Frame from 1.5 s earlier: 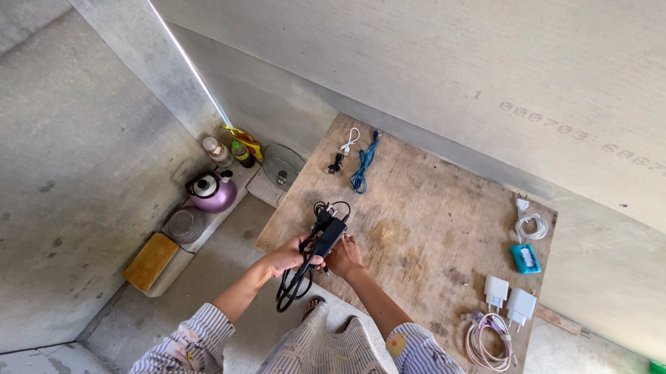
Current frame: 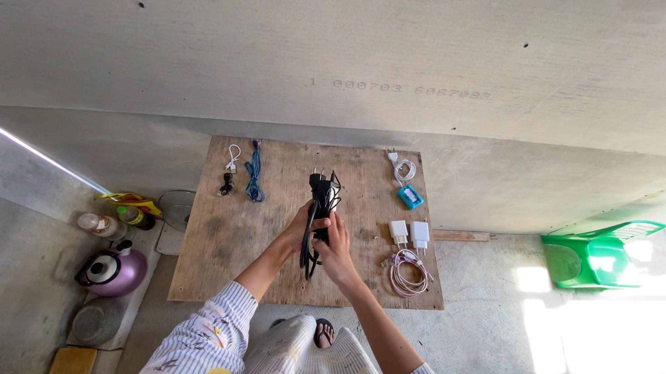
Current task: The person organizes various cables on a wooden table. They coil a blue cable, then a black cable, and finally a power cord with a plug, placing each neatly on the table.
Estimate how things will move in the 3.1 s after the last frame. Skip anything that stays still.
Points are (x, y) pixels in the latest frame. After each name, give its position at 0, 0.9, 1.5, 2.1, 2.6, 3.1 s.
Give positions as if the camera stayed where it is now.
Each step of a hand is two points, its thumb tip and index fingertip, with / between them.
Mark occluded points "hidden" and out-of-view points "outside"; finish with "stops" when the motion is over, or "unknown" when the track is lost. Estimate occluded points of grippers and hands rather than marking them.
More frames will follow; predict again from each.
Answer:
black power adapter with coiled cord: (321, 216) (341, 188) (354, 184) (350, 188) stops
left hand: (331, 220)/(329, 207) (353, 194)/(327, 173) (364, 188)/(335, 164) (360, 192)/(334, 168) (354, 199)/(332, 175) (361, 201)/(331, 171)
right hand: (318, 238)/(333, 212) (364, 183)/(353, 179) (378, 179)/(366, 178) (374, 183)/(365, 188) (369, 190)/(372, 194) (367, 194)/(373, 191)

